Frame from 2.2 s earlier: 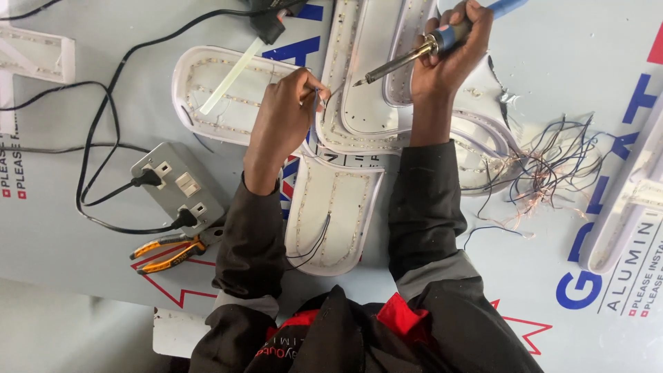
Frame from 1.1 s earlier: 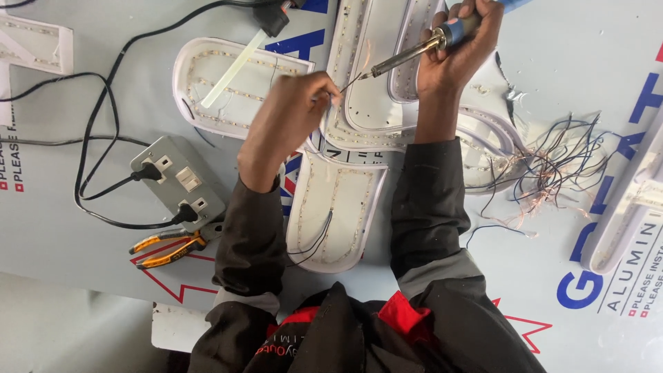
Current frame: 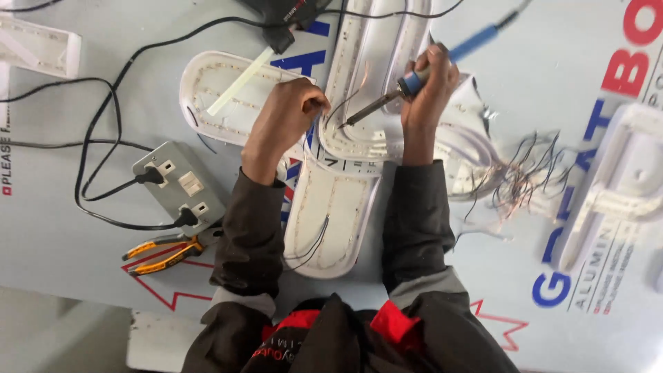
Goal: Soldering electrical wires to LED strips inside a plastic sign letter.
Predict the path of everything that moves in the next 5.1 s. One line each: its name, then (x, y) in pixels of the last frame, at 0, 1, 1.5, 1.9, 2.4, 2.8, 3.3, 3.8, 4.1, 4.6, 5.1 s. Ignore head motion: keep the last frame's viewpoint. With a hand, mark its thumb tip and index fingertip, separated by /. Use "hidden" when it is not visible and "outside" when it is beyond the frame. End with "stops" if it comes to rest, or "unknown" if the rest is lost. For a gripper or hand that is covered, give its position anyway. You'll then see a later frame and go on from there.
blue soldering iron: (412, 84) (405, 108) (401, 107) (401, 106) (398, 107) (397, 106) (396, 108) (396, 107) (396, 106) (396, 107) (416, 108)
right hand: (432, 48)/(427, 61) (427, 86)/(416, 103) (424, 87)/(415, 101) (426, 85)/(416, 101) (421, 86)/(412, 101) (421, 85)/(412, 99) (419, 85)/(412, 100) (421, 87)/(410, 99) (420, 87)/(410, 98) (419, 86)/(411, 100) (448, 90)/(433, 102)

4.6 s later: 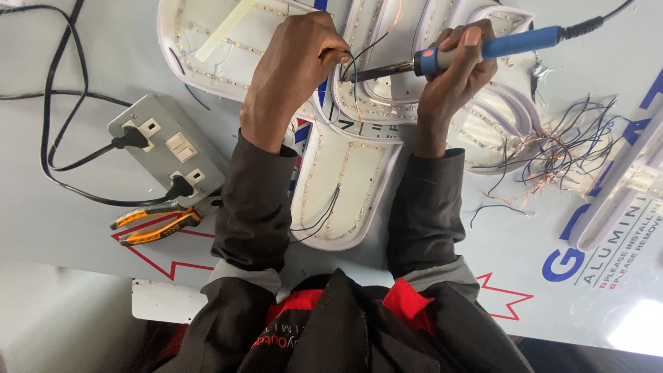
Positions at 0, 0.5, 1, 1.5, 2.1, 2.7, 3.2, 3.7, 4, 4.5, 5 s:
blue soldering iron: (435, 61) (460, 63) (468, 64) (472, 64) (455, 64) (464, 62) (462, 60) (463, 60) (465, 60) (472, 62) (503, 71)
left hand: (349, 52)/(351, 53) (348, 54)/(349, 52) (350, 60)/(347, 59) (339, 64)/(345, 56) (335, 66)/(334, 65) (348, 60)/(346, 60) (347, 56)/(346, 64) (348, 61)/(347, 63) (347, 59)/(347, 54) (344, 57)/(353, 39) (362, 100)/(368, 56)
right hand: (472, 33)/(455, 52) (507, 42)/(482, 56) (520, 44)/(495, 55) (511, 41)/(486, 59) (493, 41)/(479, 56) (510, 45)/(487, 53) (508, 39)/(484, 51) (510, 37)/(485, 48) (512, 36)/(485, 51) (516, 39)/(490, 54) (557, 48)/(529, 67)

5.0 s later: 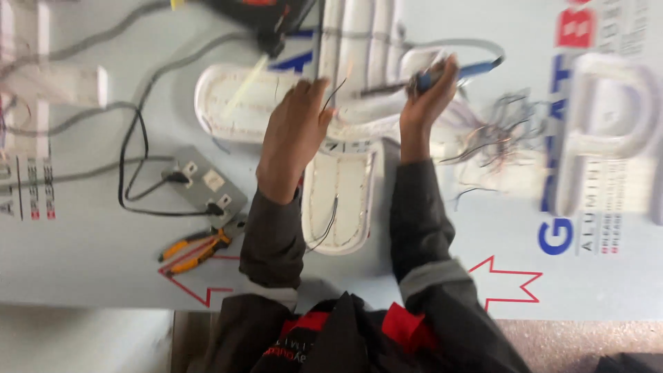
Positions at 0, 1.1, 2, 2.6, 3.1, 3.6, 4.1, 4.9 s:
blue soldering iron: (427, 80) (638, 200) (584, 134) (545, 144) (553, 146) (572, 144) (640, 172) outside
grey double socket box: (205, 185) (188, 175) (194, 177) (245, 206) (278, 189) stops
bunch of loose wire offcuts: (504, 135) (504, 135) (504, 135) (504, 135) (504, 135) (504, 135) (504, 128) (557, 159)
left hand: (331, 112)/(328, 82) (239, 166)/(213, 163) (242, 183)/(179, 204) (284, 207)/(235, 225) (315, 237)/(279, 229) (471, 185)/(462, 163) (512, 161)/(512, 150) (519, 165)/(513, 148)
right hand: (454, 57)/(443, 74) outside/(655, 201) (611, 142)/(598, 128) (569, 146)/(554, 133) (570, 146)/(556, 131) (595, 154)/(583, 145) (657, 185)/(647, 171) outside

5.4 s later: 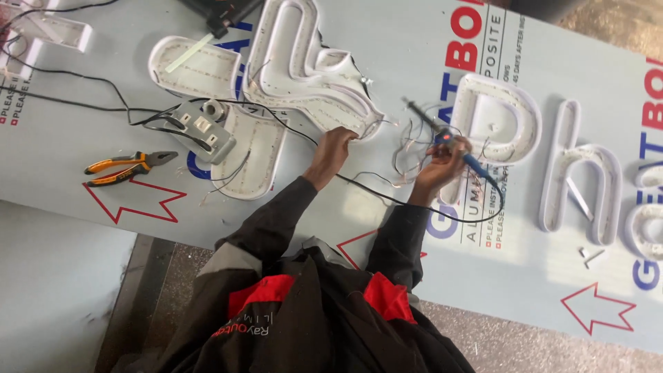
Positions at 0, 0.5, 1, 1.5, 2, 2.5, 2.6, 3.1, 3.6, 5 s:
blue soldering iron: (449, 141) (457, 137) (408, 49) (401, 52) (409, 61) (409, 60) (408, 61) (405, 57) (397, 59) (390, 50)
left hand: (349, 138)/(357, 136) (301, 107)/(304, 98) (316, 73)/(308, 74) (316, 71)/(313, 67) (326, 72)/(324, 54) (325, 76)/(327, 65) (326, 74)/(328, 65) (326, 82)/(328, 66) (303, 69)/(307, 65) (314, 57)/(311, 58)
right hand: (463, 145)/(461, 141) (472, 140)/(466, 134) (430, 36)/(411, 47) (422, 42)/(407, 49) (428, 55)/(416, 58) (432, 54)/(416, 58) (434, 55)/(418, 59) (429, 49)/(411, 53) (419, 44)/(406, 52) (406, 38)/(396, 50)

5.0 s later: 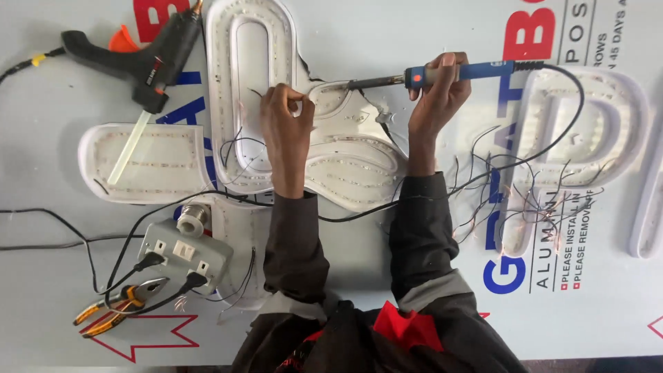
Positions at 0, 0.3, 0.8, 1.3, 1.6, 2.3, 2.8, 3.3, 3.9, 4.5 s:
blue soldering iron: (423, 77) (408, 79) (402, 81) stops
left hand: (305, 99)/(301, 106) (311, 101)/(310, 102) (312, 100)/(309, 102) (319, 98)/(319, 97) (315, 100)/(315, 98) (313, 96)/(312, 95) (315, 97)/(316, 97) stops
right hand: (450, 55)/(433, 73) (431, 56)/(419, 72) (419, 63)/(416, 78) (415, 66)/(414, 80) (413, 70)/(410, 83) (414, 68)/(415, 85) (417, 67)/(416, 81) stops

